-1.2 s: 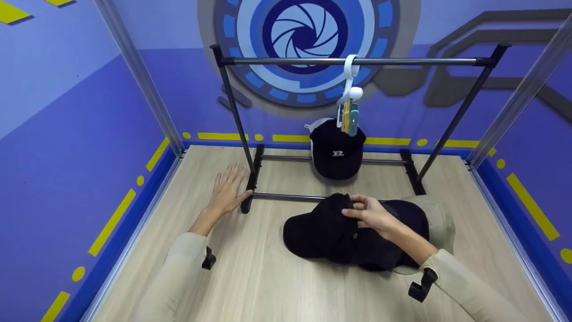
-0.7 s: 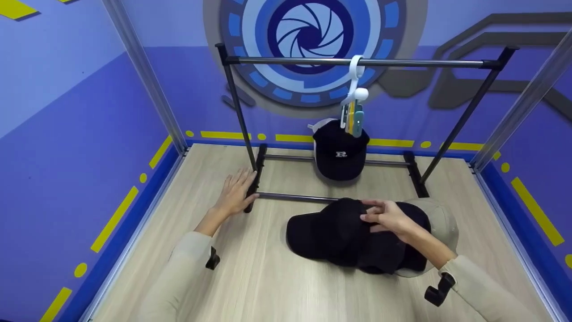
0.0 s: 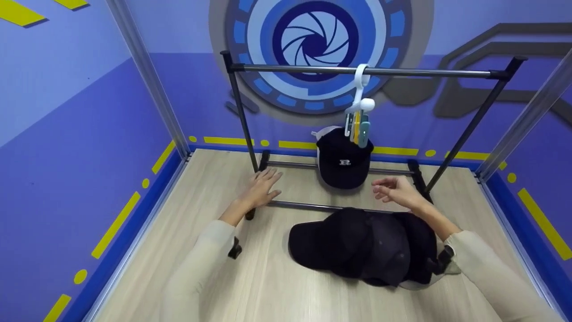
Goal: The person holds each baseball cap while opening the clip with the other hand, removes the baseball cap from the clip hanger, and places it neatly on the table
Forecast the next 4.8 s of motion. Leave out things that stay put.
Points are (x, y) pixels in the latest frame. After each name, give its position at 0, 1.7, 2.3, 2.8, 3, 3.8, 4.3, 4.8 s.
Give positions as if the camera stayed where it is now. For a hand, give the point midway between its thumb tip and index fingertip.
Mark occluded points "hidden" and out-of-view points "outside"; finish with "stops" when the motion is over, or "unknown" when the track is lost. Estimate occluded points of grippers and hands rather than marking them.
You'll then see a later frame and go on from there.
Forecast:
black cap with white logo: (344, 160) (346, 162) (340, 168) (339, 169) (338, 171) (329, 175) (308, 171) (300, 179)
white hanger with colored clips: (360, 109) (365, 111) (374, 107) (373, 106) (372, 104) (365, 106) stops
left hand: (284, 185) (343, 139) (343, 146) (343, 145) (342, 146) (331, 149) (323, 143) (304, 153)
right hand: (376, 189) (347, 134) (346, 132) (345, 131) (343, 132) (356, 131) (364, 139) (381, 151)

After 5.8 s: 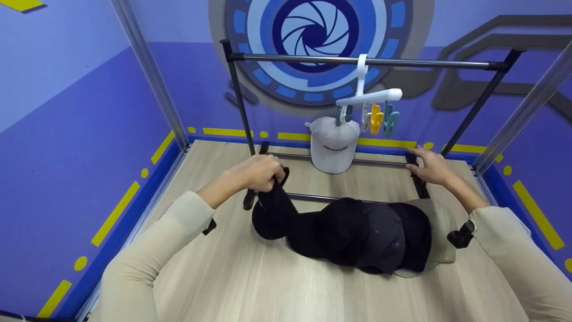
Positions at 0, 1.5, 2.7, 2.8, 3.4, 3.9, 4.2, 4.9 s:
black cap with white logo: (273, 211) (295, 234) (298, 228) stops
white hanger with colored clips: (366, 99) (366, 99) (366, 99) (366, 99) (366, 103) (360, 104) (364, 101) (383, 96)
left hand: (274, 185) (325, 211) (312, 163) (314, 155) (335, 117) (345, 116) (342, 120) (331, 124)
right hand: (407, 161) (413, 175) (394, 177) (390, 178) (380, 175) (380, 175) (376, 174) (351, 150)

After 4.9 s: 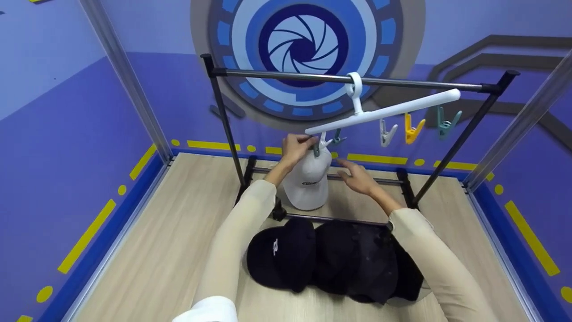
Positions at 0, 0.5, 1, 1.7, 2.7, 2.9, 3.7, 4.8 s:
white baseball cap: (307, 180) (304, 184) (315, 185) (318, 187) (334, 189) (329, 190) (342, 194) (336, 211)
white hanger with colored clips: (374, 115) (380, 115) (385, 115) (388, 115) (392, 115) (395, 120) (377, 120) (377, 120)
left hand: (320, 142) (319, 146) (323, 147) (325, 147) (331, 149) (330, 142) (306, 138) (235, 164)
right hand: (340, 168) (324, 159) (329, 162) (333, 168) (337, 171) (330, 175) (341, 167) (345, 151)

